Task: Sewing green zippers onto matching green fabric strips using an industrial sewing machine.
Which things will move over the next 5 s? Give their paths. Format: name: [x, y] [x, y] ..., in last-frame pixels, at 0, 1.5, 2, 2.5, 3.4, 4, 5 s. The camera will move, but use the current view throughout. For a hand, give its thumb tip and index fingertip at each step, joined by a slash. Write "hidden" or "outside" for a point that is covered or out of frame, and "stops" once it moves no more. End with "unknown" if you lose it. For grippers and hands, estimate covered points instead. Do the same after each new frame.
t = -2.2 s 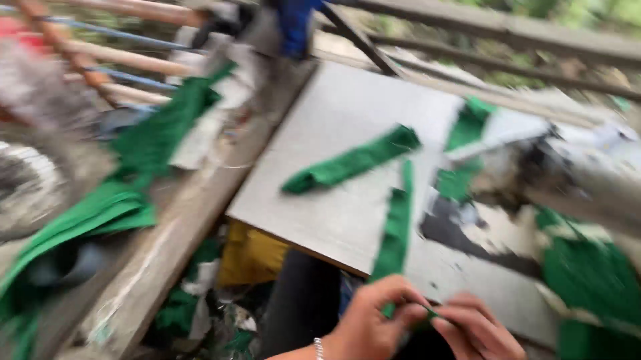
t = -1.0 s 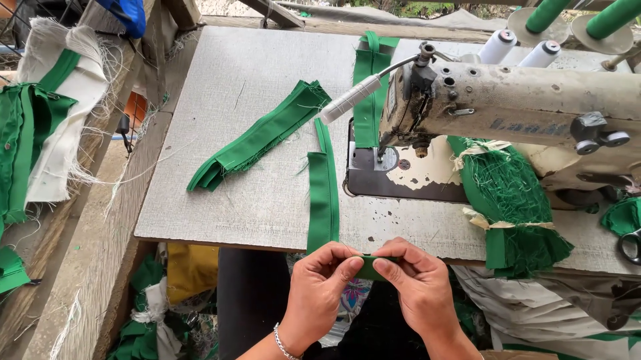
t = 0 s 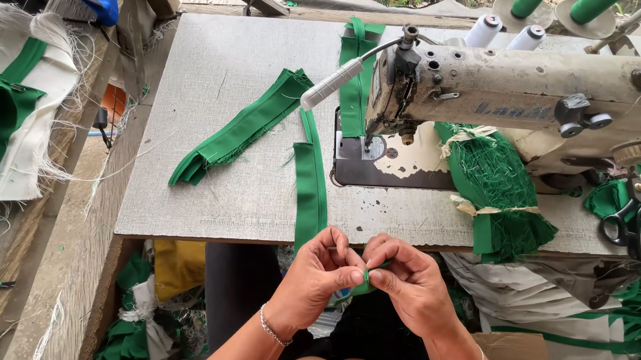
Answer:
green zipper with attached fabric strip: [311, 190] [311, 190] [314, 183] [334, 198] [348, 203] [351, 213] [353, 209]
green fabric strip: [363, 283] [331, 265] [290, 239] [327, 249] [355, 246] [372, 243] [381, 222]
left hand: [365, 274]/[340, 258] [324, 244]/[327, 247] [315, 185]/[317, 181] [333, 207]/[337, 203] [352, 211]/[345, 196] [351, 234]/[359, 200] [360, 216]/[362, 186]
right hand: [373, 272]/[374, 271] [603, 162]/[604, 175] unknown

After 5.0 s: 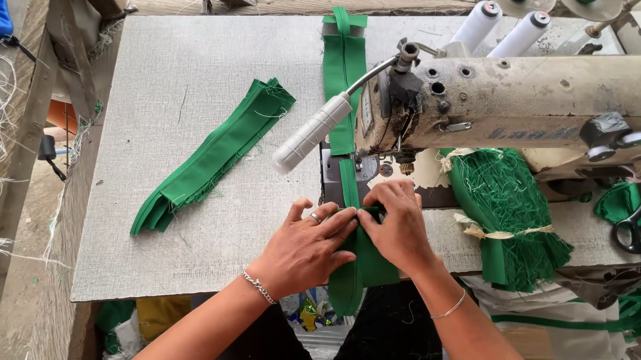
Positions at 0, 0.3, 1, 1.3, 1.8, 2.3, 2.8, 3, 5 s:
green zipper with attached fabric strip: [347, 245] [346, 247] [347, 245] [354, 250] [352, 229] [348, 227] [346, 222] [345, 224] [348, 240]
green fabric strip: [379, 255] [375, 255] [369, 249] [389, 251] [387, 244] [383, 239] stops
left hand: [355, 255]/[355, 219] [356, 259]/[352, 222] [356, 271]/[352, 223] [365, 242]/[358, 194] [363, 226]/[362, 179] [361, 218]/[360, 170] [356, 214]/[355, 171] [355, 214]/[356, 169] [356, 215]/[355, 181]
right hand: [359, 212]/[368, 208] [362, 227]/[362, 218] [358, 240]/[357, 218] [364, 211]/[360, 191] [363, 196]/[360, 178] [362, 191]/[359, 175] [363, 194]/[360, 173] [363, 193]/[360, 173] [397, 271]/[424, 245]

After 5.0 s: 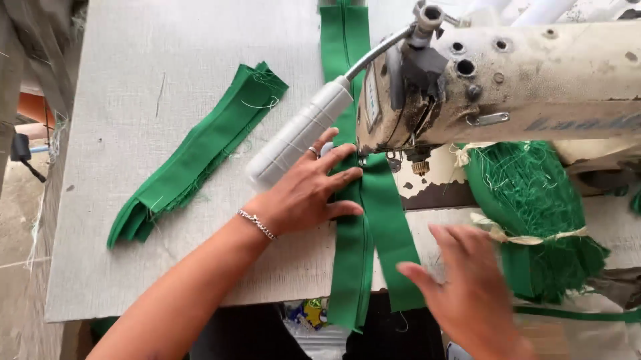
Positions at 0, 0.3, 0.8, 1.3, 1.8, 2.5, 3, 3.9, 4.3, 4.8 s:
green zipper with attached fabric strip: [352, 235] [352, 232] [353, 231] [353, 231] [354, 236] [352, 239] [352, 239] [359, 210] [359, 210] [352, 220]
green fabric strip: [390, 230] [391, 224] [393, 245] [396, 242] [389, 232] [386, 232] [382, 229] [398, 222] [402, 229] [389, 229]
left hand: [360, 205]/[359, 167] [362, 197]/[356, 166] [389, 255]/[393, 241] outside/[424, 327] [359, 232]/[363, 193] [357, 226]/[368, 189] [355, 232]/[366, 196] [405, 271]/[407, 259] [406, 267]/[408, 264] [364, 190]/[367, 169]
right hand: [407, 266]/[437, 237] [388, 248]/[409, 230] [398, 302]/[410, 272] [374, 247]/[377, 239] [377, 279]/[374, 264] [373, 292]/[373, 280] [370, 297]/[369, 285] [392, 272]/[407, 273] [404, 281]/[410, 269] [383, 302]/[381, 298]

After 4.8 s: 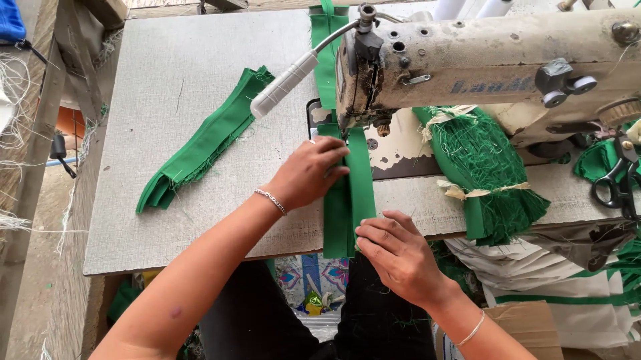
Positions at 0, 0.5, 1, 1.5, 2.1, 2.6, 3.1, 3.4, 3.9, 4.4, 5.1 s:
green zipper with attached fabric strip: [337, 192] [336, 195] [337, 194] [335, 172] [329, 127] [328, 124] [329, 110] [327, 113] [319, 82] [314, 80] [320, 81]
green fabric strip: [363, 190] [364, 185] [361, 182] [358, 164] [354, 139] [354, 141] [354, 136] [349, 140] [336, 74] stops
left hand: [346, 168]/[347, 151] [342, 183]/[346, 156] [342, 184]/[347, 163] [342, 184]/[345, 163] [342, 178]/[343, 164] [347, 186]/[344, 169] [336, 177]/[341, 162] [335, 176]/[343, 162] [331, 165]/[337, 135] [333, 160]/[342, 127] [335, 90]/[331, 59]
right hand: [360, 246]/[358, 242] [365, 243]/[362, 242] [359, 238]/[355, 237] [357, 220]/[351, 219] [356, 164]/[354, 163] [354, 183]/[351, 182] [353, 164]/[347, 161] [355, 171]/[347, 165] [409, 170]/[409, 152] [471, 160]/[469, 152] [353, 174]/[358, 150]

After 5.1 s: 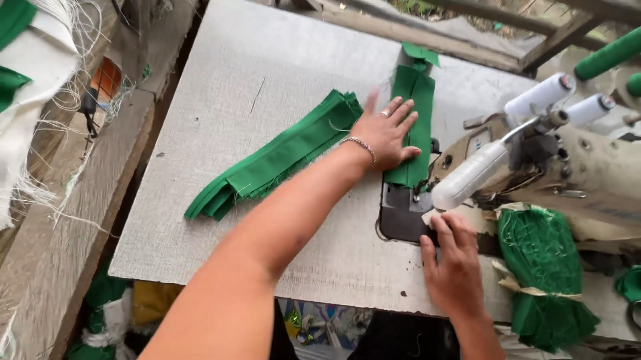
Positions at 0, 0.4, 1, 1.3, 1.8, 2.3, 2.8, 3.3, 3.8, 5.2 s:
green zipper with attached fabric strip: hidden hidden [294, 141] [282, 136] [337, 310] [358, 244] [333, 242] [338, 242] [337, 244] [354, 258]
green fabric strip: hidden hidden hidden hidden hidden hidden hidden [535, 258] [530, 240] outside
left hand: [422, 145]/[422, 110] [383, 96]/[379, 48] [270, 166]/[258, 157] [255, 151]/[245, 144] [350, 325]/[359, 311] [363, 202]/[371, 215] [349, 251]/[359, 215] [353, 251]/[354, 210] [352, 251]/[354, 208] outside
right hand: [423, 236]/[433, 213] [424, 241]/[431, 218] [417, 231]/[428, 210] [414, 234]/[427, 209] [405, 311]/[420, 244] [364, 272]/[373, 261] [464, 266]/[470, 270] [532, 238]/[543, 238] [510, 240]/[533, 233] outside/[441, 355]

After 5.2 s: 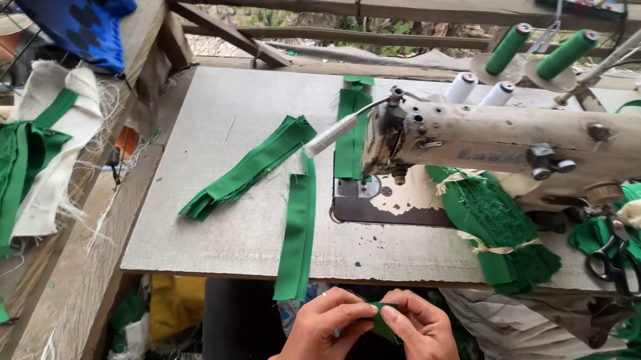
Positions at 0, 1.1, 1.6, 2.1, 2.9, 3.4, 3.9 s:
green fabric strip: [384, 320] [359, 301] [359, 294] [361, 293] [361, 301] [362, 316] [378, 322]
left hand: [370, 321]/[375, 309] [351, 290]/[352, 290] [350, 278]/[351, 289] [354, 280]/[353, 290] [348, 283]/[355, 286] [363, 304]/[343, 289] [368, 307]/[365, 304]
right hand: [386, 309]/[382, 307] [367, 297]/[361, 290] [370, 285]/[366, 283] [364, 286]/[364, 278] [366, 288]/[365, 282] [367, 308]/[370, 303] [374, 304]/[377, 307]

